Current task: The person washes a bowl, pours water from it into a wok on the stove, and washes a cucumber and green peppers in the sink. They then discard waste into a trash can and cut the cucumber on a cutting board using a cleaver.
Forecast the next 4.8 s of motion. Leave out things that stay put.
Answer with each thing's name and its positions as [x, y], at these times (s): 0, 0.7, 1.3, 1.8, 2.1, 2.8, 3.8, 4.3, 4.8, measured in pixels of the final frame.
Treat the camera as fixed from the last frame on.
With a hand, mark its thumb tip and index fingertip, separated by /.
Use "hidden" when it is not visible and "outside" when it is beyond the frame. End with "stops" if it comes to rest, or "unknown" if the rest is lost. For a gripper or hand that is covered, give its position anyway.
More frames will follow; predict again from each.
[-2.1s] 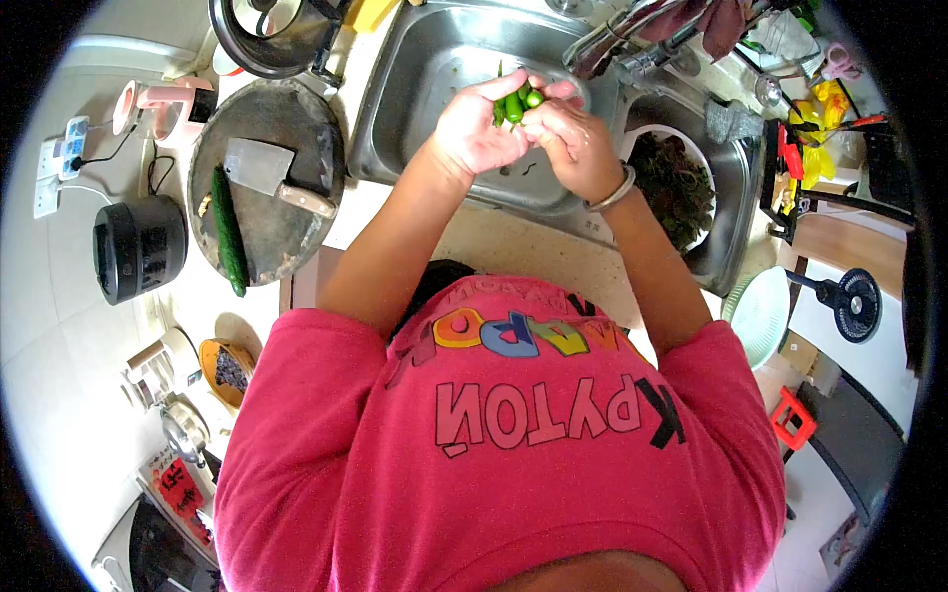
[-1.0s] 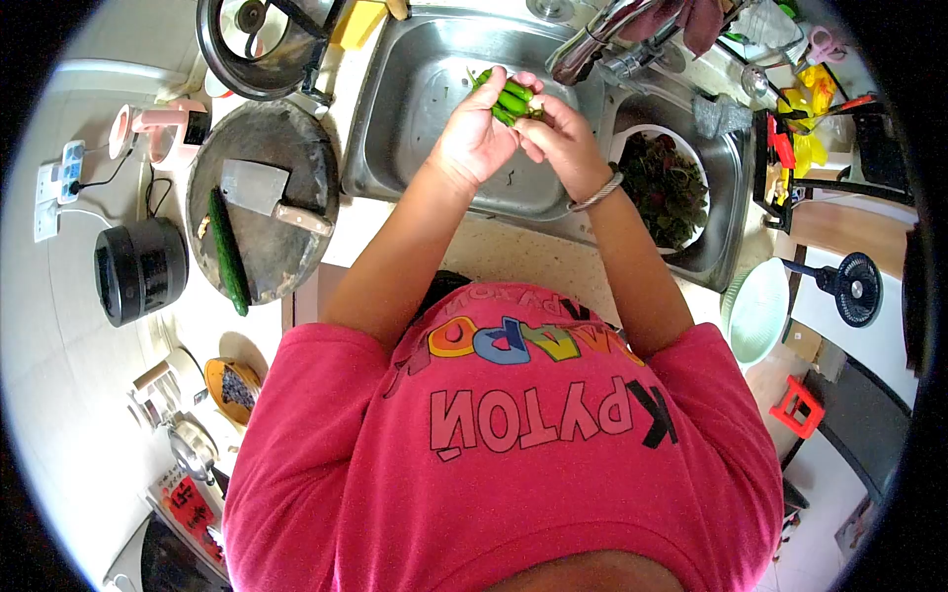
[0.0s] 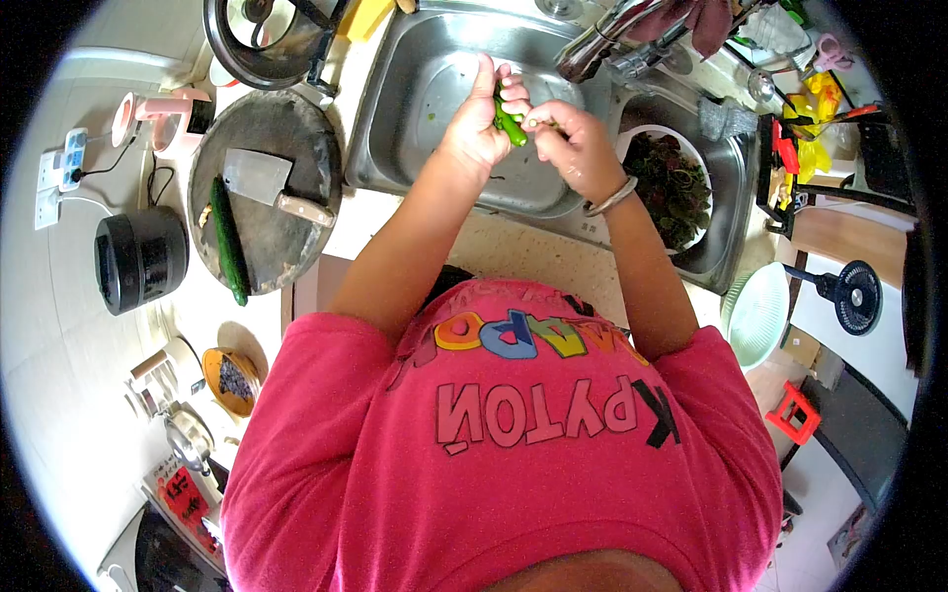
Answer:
bunch of small green peppers: [508, 121] [512, 142] [491, 121] [505, 127] [505, 133] hidden [541, 79] [519, 84] [515, 131]
small pepper stems: hidden hidden [537, 126] [648, 190] [700, 231] hidden hidden hidden hidden
left hand: [477, 56]/[500, 73] [471, 76]/[535, 109] [419, 74]/[510, 84] [458, 70]/[532, 92] [498, 109]/[514, 106] [502, 91]/[520, 107] [485, 75]/[534, 39] [495, 57]/[528, 52] [494, 99]/[515, 118]
right hand: [541, 129]/[533, 125] [506, 105]/[523, 107] [511, 122]/[502, 106] [548, 102]/[542, 105] [723, 207]/[712, 212] [813, 277]/[805, 278] [611, 90]/[633, 74] [516, 79]/[508, 63] [521, 97]/[516, 116]

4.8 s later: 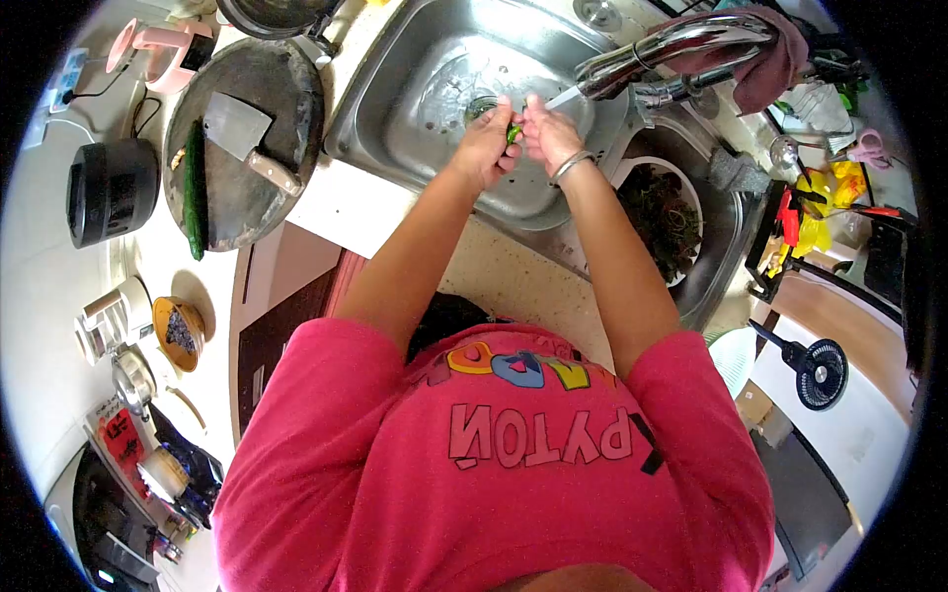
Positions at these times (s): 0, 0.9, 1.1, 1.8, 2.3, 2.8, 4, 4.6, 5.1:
bunch of small green peppers: [514, 133] hidden hidden [541, 96] [547, 104] hidden [456, 138] hidden hidden
chrome faucet handle: [646, 101] [646, 101] [646, 101] [646, 101] [646, 101] [646, 101] [674, 126] hidden hidden
left hand: [501, 95]/[517, 120] [515, 79]/[552, 77] [545, 78]/[583, 91] [516, 51]/[540, 51] [543, 75]/[561, 76] [568, 62]/[587, 73] [463, 103]/[474, 118] [601, 202]/[548, 123] [209, 188]/[188, 169]
right hand: [530, 99]/[519, 118] [544, 83]/[544, 80] [560, 87]/[551, 86] [556, 67]/[539, 55] [558, 81]/[557, 68] [584, 91]/[564, 71] [590, 152]/[604, 112] [585, 131]/[539, 111] [277, 115]/[287, 101]

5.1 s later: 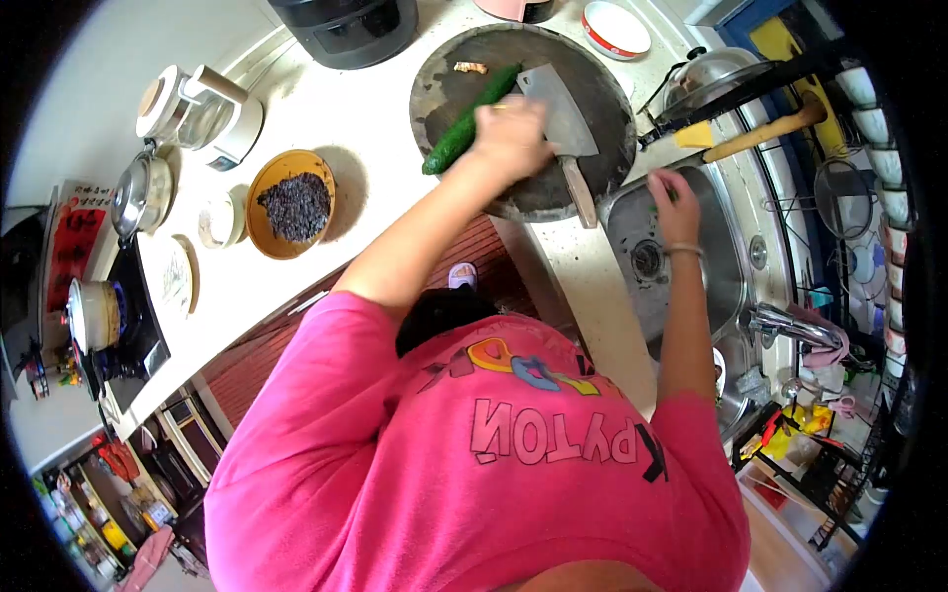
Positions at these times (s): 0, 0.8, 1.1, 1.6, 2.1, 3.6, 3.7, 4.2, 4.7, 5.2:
long green cucumber: [468, 123] [461, 115] [454, 121] [448, 148] [458, 150] [460, 163] [459, 165] [453, 100] [461, 131] [465, 135]
steel cleaver with wooden handle: [561, 124] [561, 124] [559, 118] [577, 114] [553, 153] [549, 161] [541, 161] [572, 147] [571, 145] [543, 120]
left hand: [555, 153]/[542, 112] [456, 138]/[447, 103] [466, 119]/[465, 88] [461, 154]/[485, 128] [494, 148]/[505, 132] [419, 189]/[425, 170] [421, 193]/[428, 174] [411, 117]/[414, 102] [420, 152]/[428, 138] [412, 162]/[428, 151]
right hand: [650, 181]/[652, 176] [558, 98]/[566, 67] [552, 175]/[565, 136] [590, 174]/[597, 161] [571, 211]/[575, 199] [579, 214]/[584, 207] [571, 211]/[579, 203] [592, 194]/[589, 201] [591, 193]/[590, 197] [552, 162]/[565, 167]

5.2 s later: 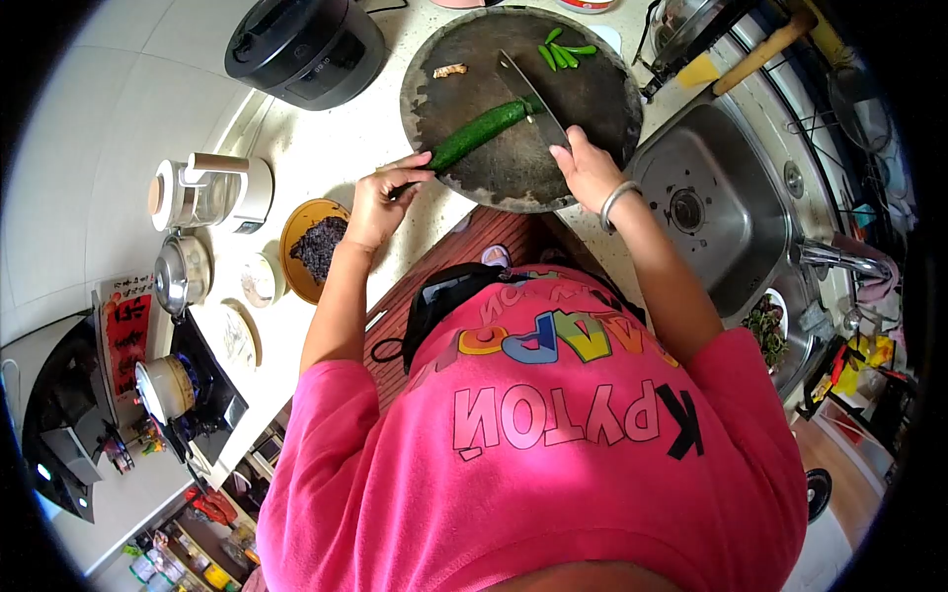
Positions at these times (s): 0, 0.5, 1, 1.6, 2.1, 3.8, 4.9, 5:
long green cucumber: [464, 142] [456, 97] stops
steel cleaver with wooden handle: [536, 104] [606, 136] [681, 202] [716, 356] [693, 552] [715, 550] [723, 206] [703, 175]
small cucumber end scraps: [530, 118] [530, 118] [664, 188] [789, 298] outside hidden hidden hidden
left hand: [418, 189]/[429, 175] [423, 124]/[432, 107] [571, 134]/[576, 125] [738, 213]/[759, 245] [746, 560]/[736, 559] [448, 544]/[443, 543] [470, 402]/[449, 376] [467, 363]/[444, 333]
right hand: [555, 150]/[570, 149] [645, 169]/[639, 198] [706, 248]/[691, 276] [718, 414]/[687, 430] [662, 575]/[643, 575] [703, 564]/[700, 562] [723, 239]/[723, 237] [714, 218]/[714, 217]

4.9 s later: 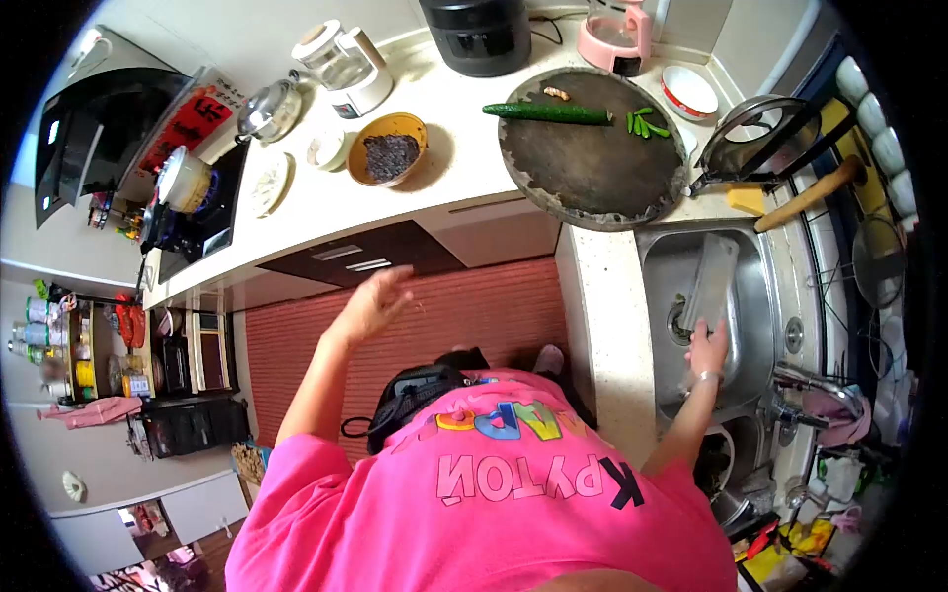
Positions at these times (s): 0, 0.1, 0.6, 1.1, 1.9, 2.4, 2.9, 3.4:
long green cucumber: [550, 112] [550, 112] [539, 113] [570, 146] stops
steel cleaver with wooden handle: [713, 287] [705, 250] [619, 171] [649, 143] [601, 144] [595, 144] [595, 129] [586, 125]
left hand: [413, 298]/[412, 269] [435, 256]/[435, 224] [541, 111]/[543, 83] [571, 140]/[580, 118] [573, 140]/[574, 128] [557, 157]/[569, 145] stops
right hand: [701, 315]/[702, 319] [699, 289]/[700, 292] [615, 204]/[619, 210] [639, 178]/[653, 179] [603, 180]/[613, 174] [609, 178]/[618, 172] [597, 168]/[607, 162] [587, 164]/[599, 159]

